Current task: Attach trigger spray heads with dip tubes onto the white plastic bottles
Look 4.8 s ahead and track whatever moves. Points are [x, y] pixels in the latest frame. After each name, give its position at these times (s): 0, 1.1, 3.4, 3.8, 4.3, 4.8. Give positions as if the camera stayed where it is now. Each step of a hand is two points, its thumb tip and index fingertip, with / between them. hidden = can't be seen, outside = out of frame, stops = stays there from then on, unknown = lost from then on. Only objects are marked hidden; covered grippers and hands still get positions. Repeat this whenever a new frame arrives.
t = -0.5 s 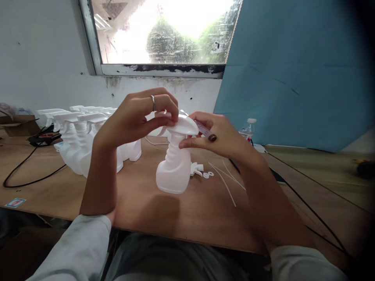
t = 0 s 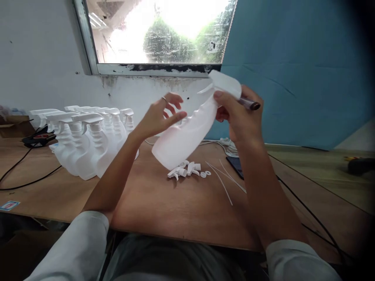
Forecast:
clear-handled screwdriver: [245, 102] [229, 104] [354, 64] [229, 107] [216, 108] [216, 109]
white plastic bottle: [183, 137] [181, 139] [163, 128] stops
white trigger spray head: [223, 84] [221, 82] outside [199, 108] [192, 110] [193, 106]
left hand: [185, 117]/[182, 104] [181, 135]/[182, 134] [165, 131]/[159, 125] [202, 88]/[205, 103] [201, 100]/[198, 108] [197, 99]/[198, 103]
right hand: [214, 95]/[223, 102] [211, 97]/[205, 92] outside/[331, 45] [202, 103]/[209, 113] [195, 110]/[199, 113] [193, 109]/[197, 108]

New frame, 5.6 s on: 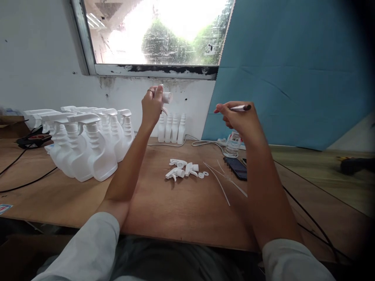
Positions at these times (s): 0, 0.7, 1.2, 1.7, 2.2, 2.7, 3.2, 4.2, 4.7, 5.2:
clear-handled screwdriver: [237, 109] [227, 128] [225, 114] [208, 124] [202, 127] [202, 126] [209, 121] [212, 118] [214, 116] [252, 112]
white trigger spray head: [162, 98] [175, 114] [182, 119] [181, 121] [177, 117] [174, 115] [176, 118] [177, 118] [179, 121] [168, 150]
white ring gasket: hidden hidden hidden hidden hidden hidden hidden [178, 115] [182, 107] [215, 121]
left hand: [162, 84]/[163, 92] [184, 106]/[179, 108] [190, 113]/[186, 115] [189, 112]/[183, 113] [184, 109]/[178, 111] [182, 109]/[177, 111] [185, 112]/[181, 114] [188, 113]/[185, 118] [188, 112]/[186, 117] [179, 154]/[174, 149]
right hand: [216, 105]/[217, 113] [216, 128]/[217, 136] [199, 116]/[210, 116] [194, 125]/[199, 126] [190, 127]/[193, 128] [188, 124]/[195, 127] [189, 123]/[200, 124] [192, 117]/[204, 118] [196, 113]/[206, 115] [231, 113]/[247, 116]

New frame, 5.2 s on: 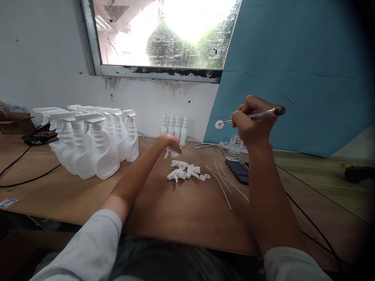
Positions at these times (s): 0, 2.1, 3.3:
white trigger spray head: [171, 151] [167, 165] [167, 165]
white ring gasket: [219, 124] [201, 188] [201, 188]
white plastic bottle: [132, 144] [140, 139] [192, 131]
white trigger spray head: [129, 113] [143, 110] [240, 90]
left hand: [181, 156]/[177, 150] [145, 109]/[147, 106] [189, 137]/[186, 129]
right hand: [236, 116]/[251, 120] [239, 100]/[236, 103] [222, 108]/[235, 107]

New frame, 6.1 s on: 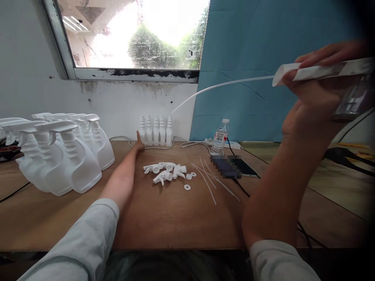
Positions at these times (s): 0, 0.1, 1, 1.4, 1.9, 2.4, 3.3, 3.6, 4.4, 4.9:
clear-handled screwdriver: hidden hidden [193, 103] [194, 110] [192, 115] [193, 119] [206, 106] [201, 117] [183, 130] [179, 139]
white plastic bottle: [142, 132] [135, 128] stops
white trigger spray head: hidden hidden [175, 106] [170, 92] [168, 103] [158, 104] [160, 117] [162, 120] [162, 116] [161, 117]
thin white dip tube: hidden hidden [169, 155] [176, 139] hidden hidden [190, 189] stops
left hand: [148, 146]/[137, 132] [144, 144]/[133, 132] [185, 105]/[180, 91] [172, 88]/[174, 76] [178, 99]/[176, 94] [165, 97]/[162, 101] [169, 107]/[164, 110] [172, 110]/[164, 113] [168, 104]/[159, 108] [166, 102]/[158, 109]

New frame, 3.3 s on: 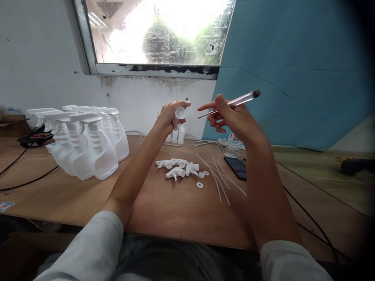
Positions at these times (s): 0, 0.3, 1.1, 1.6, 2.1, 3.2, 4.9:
clear-handled screwdriver: [233, 103] [229, 114] [206, 127] [201, 136] [218, 129] [224, 121] [230, 109]
white ring gasket: hidden hidden hidden hidden hidden [182, 114] [191, 104]
right hand: [214, 96]/[201, 111] [198, 114]/[207, 114] [192, 113]/[199, 127] [193, 120]/[200, 135] [204, 112]/[206, 127] [206, 107]/[212, 121] [222, 93]/[221, 107]

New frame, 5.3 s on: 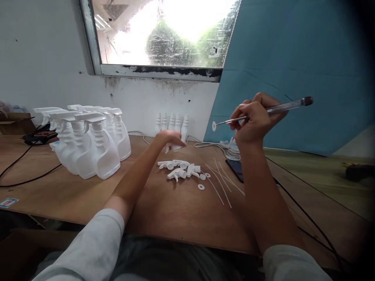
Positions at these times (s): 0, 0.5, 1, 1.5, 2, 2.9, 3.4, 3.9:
clear-handled screwdriver: [267, 112] [265, 111] [264, 112] [267, 111] [267, 110] [234, 121] [259, 102] [291, 99]
white trigger spray head: [173, 146] [166, 158] [164, 158] [161, 159] stops
white ring gasket: [214, 126] [194, 194] stops
white plastic bottle with trigger head: [105, 150] [105, 150] [105, 150] [105, 150] [129, 150] [190, 150] [203, 111] [211, 119]
left hand: [186, 149]/[177, 148] [175, 162]/[169, 159] [169, 157]/[172, 156] [171, 136]/[169, 133] unknown
right hand: [241, 108]/[251, 121] [238, 114]/[254, 124] [240, 114]/[251, 125] [240, 112]/[251, 124] [240, 111]/[254, 122] [197, 131]/[204, 124] [224, 95]/[238, 93] [242, 111]/[257, 88]

